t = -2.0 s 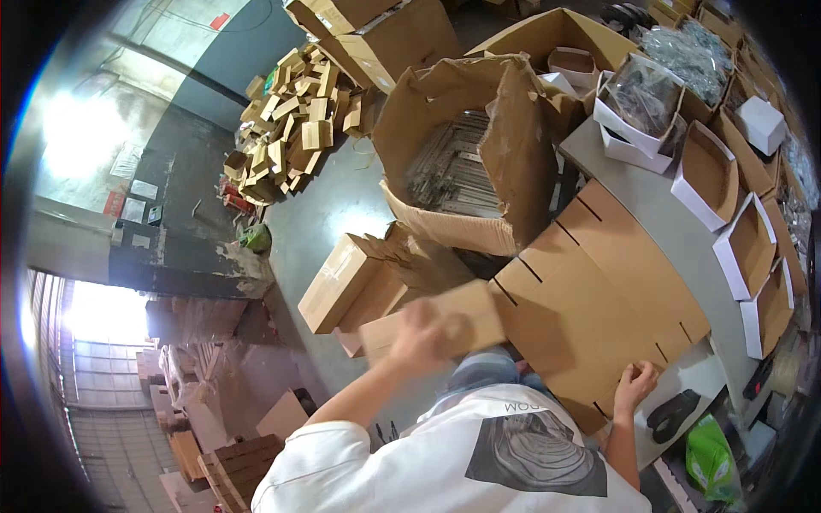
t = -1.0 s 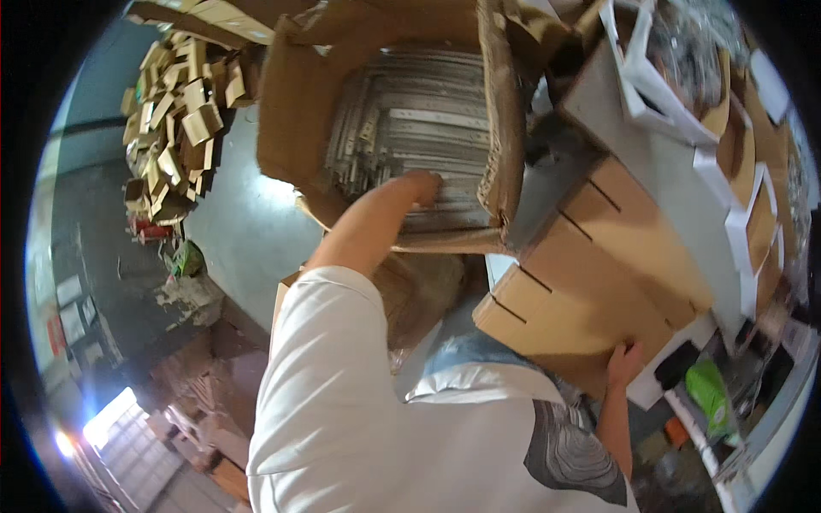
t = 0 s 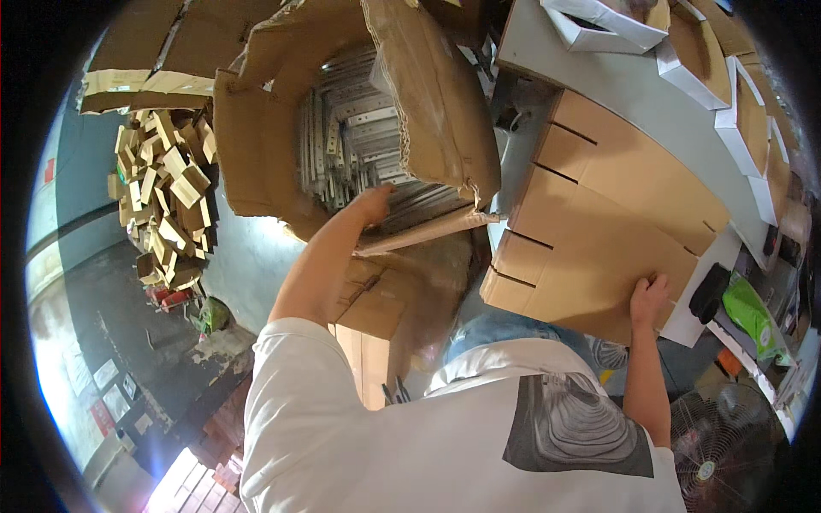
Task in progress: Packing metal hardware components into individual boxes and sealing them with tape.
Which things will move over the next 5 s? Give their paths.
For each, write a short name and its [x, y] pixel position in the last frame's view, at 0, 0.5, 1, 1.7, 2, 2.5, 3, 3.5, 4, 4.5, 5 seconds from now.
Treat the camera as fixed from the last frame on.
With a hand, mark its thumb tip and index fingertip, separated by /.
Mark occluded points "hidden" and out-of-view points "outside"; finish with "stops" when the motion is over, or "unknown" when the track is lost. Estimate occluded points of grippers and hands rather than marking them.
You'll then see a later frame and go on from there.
wrapped metal rail: hidden hidden hidden hidden [357, 227] [534, 342] [627, 306] [672, 289] [731, 291] hidden hidden
white cardboard tray: [609, 13] [609, 13] [609, 13] [609, 13] [609, 13] [609, 13] [609, 13] [609, 13] [609, 13] outside [607, 119]
bag of dark metal bars: outside outside outside outside outside outside outside outside outside outside [645, 113]
left hand: [390, 212]/[391, 192] [399, 209]/[403, 189] [395, 214]/[392, 190] [378, 213]/[379, 201] [337, 271]/[328, 257] [399, 294]/[392, 294] [406, 287]/[399, 287] [517, 276]/[515, 263] [590, 71]/[564, 42] [550, 21]/[545, 19] [569, 212]/[545, 158]
right hand: [645, 282]/[653, 279] [645, 285]/[652, 282] [639, 282]/[646, 279] [627, 287]/[632, 283] [567, 291]/[572, 273] [572, 309]/[575, 290] [619, 319]/[632, 309] [623, 260]/[637, 245] [616, 233]/[627, 212] [638, 218]/[656, 199] [646, 138]/[641, 122]

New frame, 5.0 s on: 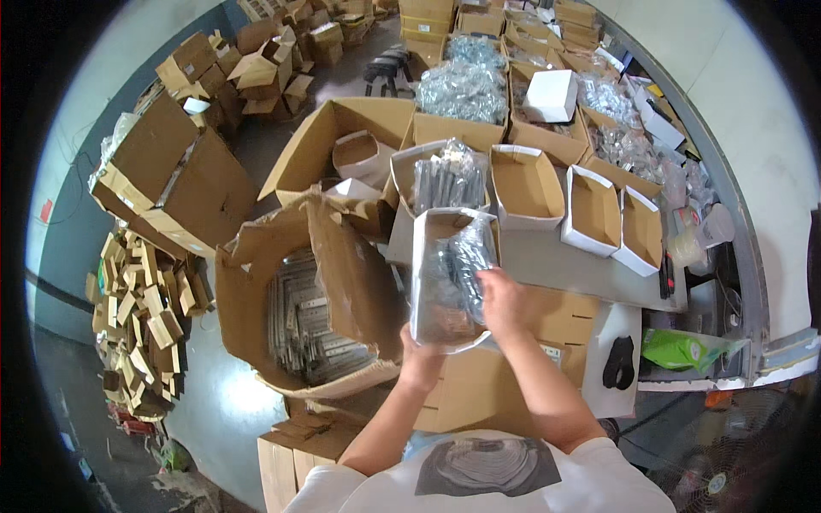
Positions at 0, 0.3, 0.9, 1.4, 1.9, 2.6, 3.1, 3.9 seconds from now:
fold-up brown cardboard box: [494, 374] [494, 374] [494, 374] [505, 362] [498, 358] [496, 354] [499, 350] [505, 341]
white cardboard tray: [454, 278] [426, 323] [452, 339] [590, 340] [557, 348] [585, 269] [359, 158] [359, 158]
bag of dark metal bars: [470, 265] [509, 312] [553, 358] [553, 358] [553, 358] [472, 360] [484, 355] [496, 348]
left hand: [441, 345]/[424, 316] [402, 386]/[393, 354] [430, 420]/[435, 386] [453, 426]/[487, 408] [457, 425]/[497, 402] [470, 410]/[493, 360] [477, 403]/[485, 357] [474, 367]/[486, 309]
right hand: [485, 279]/[479, 271] [546, 315]/[540, 296] [515, 380]/[504, 359] [574, 400]/[602, 376] [562, 399]/[598, 386] [600, 339]/[611, 319] [495, 254]/[502, 237] [544, 310]/[554, 293]

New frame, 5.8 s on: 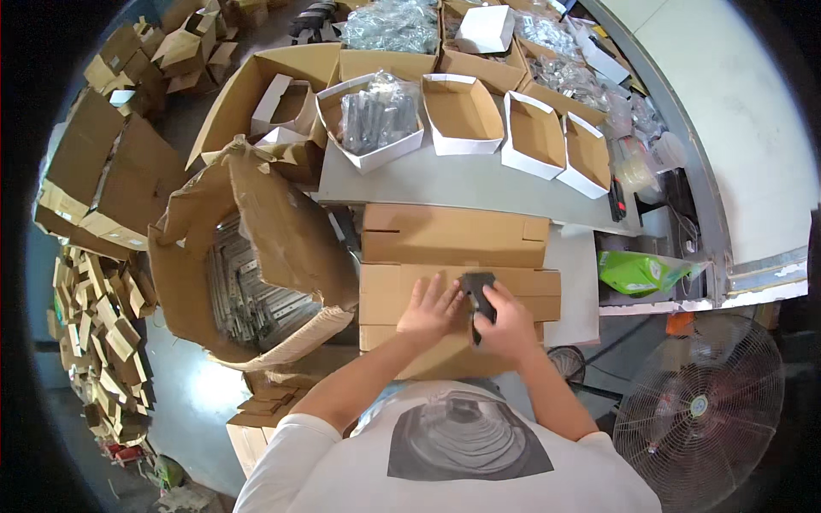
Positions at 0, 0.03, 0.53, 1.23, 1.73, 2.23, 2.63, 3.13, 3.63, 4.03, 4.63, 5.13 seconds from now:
fold-up brown cardboard box: [459, 298] [460, 298] [480, 291] [455, 299] [440, 291] [445, 284] [447, 283] [459, 288] [464, 293] [474, 289] [477, 295] [471, 314]
black tape dispenser: [480, 301] [479, 310] [484, 370] [522, 315] [522, 315] [522, 315] [522, 315] [479, 278] [413, 289] [459, 287] [465, 292] [528, 309]
left hand: [448, 321]/[460, 291] [448, 321]/[460, 291] [479, 323]/[480, 284] [447, 327]/[426, 305] [416, 280]/[379, 288] [414, 277]/[413, 282] [406, 273]/[395, 276] [409, 279]/[404, 282] [369, 275]/[384, 269] [384, 271]/[391, 275] [413, 280]/[401, 276] [422, 297]/[415, 301]
right hand: [481, 311]/[489, 286] [480, 324]/[489, 298] [498, 347]/[492, 345] [449, 276]/[445, 248] [394, 274]/[391, 267] [375, 256]/[393, 253] [384, 239]/[394, 246] [493, 318]/[493, 284] [446, 300]/[421, 266] [493, 299]/[462, 268] [500, 303]/[466, 276] [562, 304]/[577, 279]

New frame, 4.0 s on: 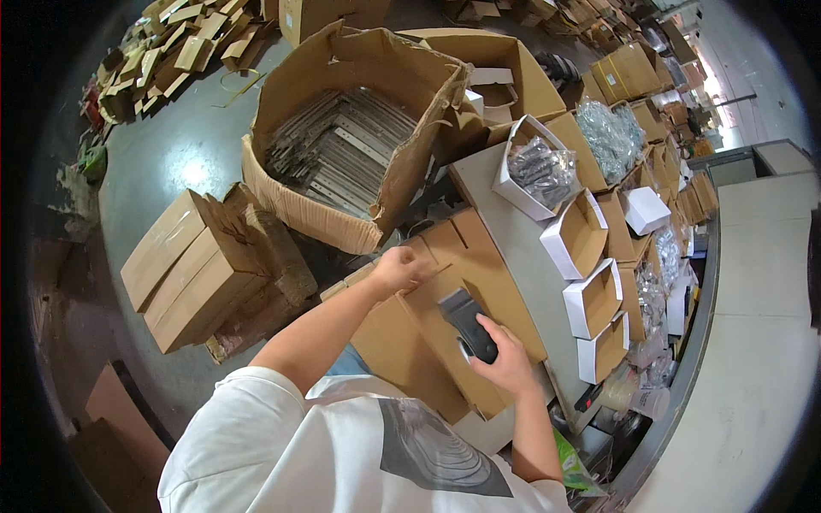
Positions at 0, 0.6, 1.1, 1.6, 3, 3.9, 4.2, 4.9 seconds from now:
fold-up brown cardboard box: [462, 340] [457, 346] [431, 354] [442, 372] [409, 362] [417, 357] [407, 365] [158, 240]
black tape dispenser: [470, 326] [466, 334] [482, 393] [482, 393] [467, 407] [506, 411] [505, 418] [509, 421]
left hand: [427, 256]/[423, 265] [435, 286]/[428, 274] [421, 303]/[411, 300] [484, 377]/[474, 374] [448, 385]/[448, 381] [422, 425]/[445, 405] [407, 408]/[455, 392] [175, 273]/[179, 203]
right hand: [477, 359]/[484, 317] [475, 367]/[476, 325] [496, 416]/[521, 412] [450, 392]/[479, 389] [458, 405]/[472, 392] [501, 413]/[504, 415] [479, 419]/[493, 419] [463, 385]/[474, 384]

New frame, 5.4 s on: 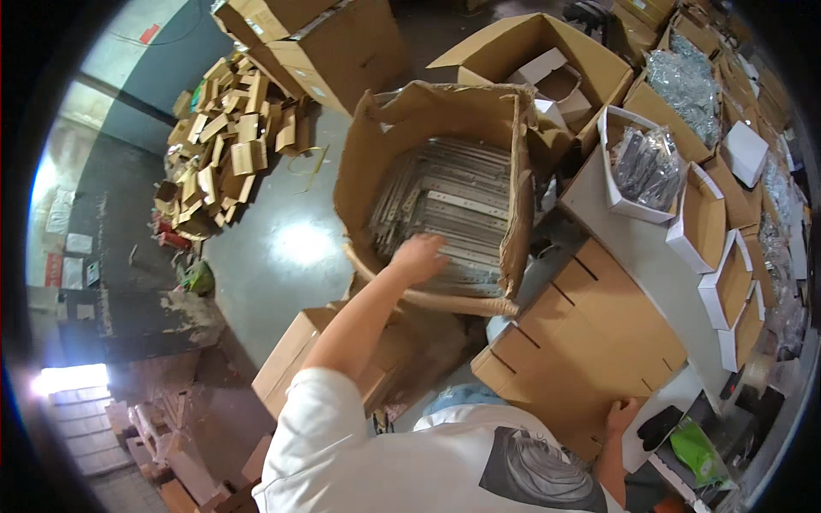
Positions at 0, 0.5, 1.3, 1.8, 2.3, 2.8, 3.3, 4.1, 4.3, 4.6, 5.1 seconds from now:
fold-up brown cardboard box: [581, 349] [581, 349] [584, 350] [603, 361] [628, 346] [598, 326] [599, 332] [591, 340] [591, 344] [608, 344] [624, 359]
wrapped metal rail: hidden hidden [559, 327] [609, 357] [629, 338] [613, 324] [615, 327] [635, 352] [640, 358] [640, 358] hidden
white cardboard tray: [640, 164] [640, 164] [640, 164] [640, 164] [640, 164] [640, 164] [640, 164] [645, 167] [644, 175] [705, 247] [642, 366]
bag of dark metal bars: [647, 167] [647, 167] [647, 167] [647, 167] [647, 167] [639, 164] [666, 301] [604, 345] [604, 345] [611, 332] [594, 301]
left hand: [441, 262]/[439, 244] [448, 288]/[446, 283] [532, 326]/[529, 312] [588, 357]/[609, 357] [615, 351]/[633, 350] [621, 360]/[634, 352] [603, 379]/[618, 374] [554, 407]/[564, 403] [558, 409]/[570, 401] [589, 374]/[610, 345] [583, 370]/[604, 324]
right hand: [618, 400]/[623, 400] [586, 419]/[595, 416] [660, 354]/[661, 351] [660, 378]/[669, 364] [675, 366]/[709, 340] [625, 176]/[642, 187] [662, 319]/[666, 312] [650, 211]/[642, 214] [654, 225]/[646, 228] [689, 314]/[684, 307] [638, 406]/[670, 396]

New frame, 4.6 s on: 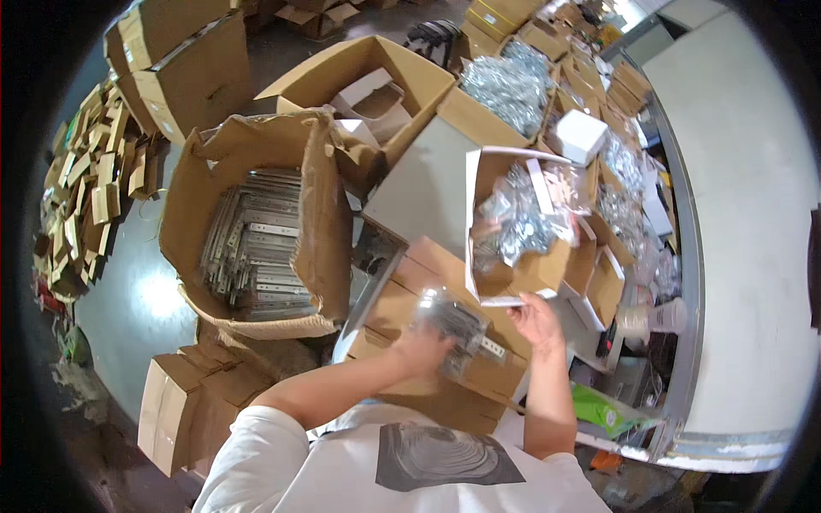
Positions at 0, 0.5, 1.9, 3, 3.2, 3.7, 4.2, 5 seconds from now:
fold-up brown cardboard box: [436, 340] [460, 348] [451, 352] [457, 351] [458, 350] [454, 349] [457, 351] [437, 338]
white cardboard tray: [522, 227] [487, 351] [433, 154] stops
bag of dark metal bars: [449, 328] [423, 303] [457, 353] hidden hidden hidden hidden hidden
black tape dispenser: [540, 399] [540, 399] [540, 399] [553, 395] [520, 380] [466, 391] [453, 431] [505, 390]
left hand: [433, 372]/[448, 340] [427, 370]/[437, 323] [437, 359]/[445, 325] [434, 376]/[460, 349] [438, 378]/[462, 348] [439, 376]/[458, 336] [447, 388]/[475, 348] [426, 337]/[380, 323]
right hand: [524, 293]/[517, 288] [505, 389]/[535, 372] [458, 380]/[478, 351] [537, 397]/[553, 397] [525, 379]/[537, 363] [462, 404]/[481, 386] [473, 421]/[471, 417] [440, 332]/[427, 298]

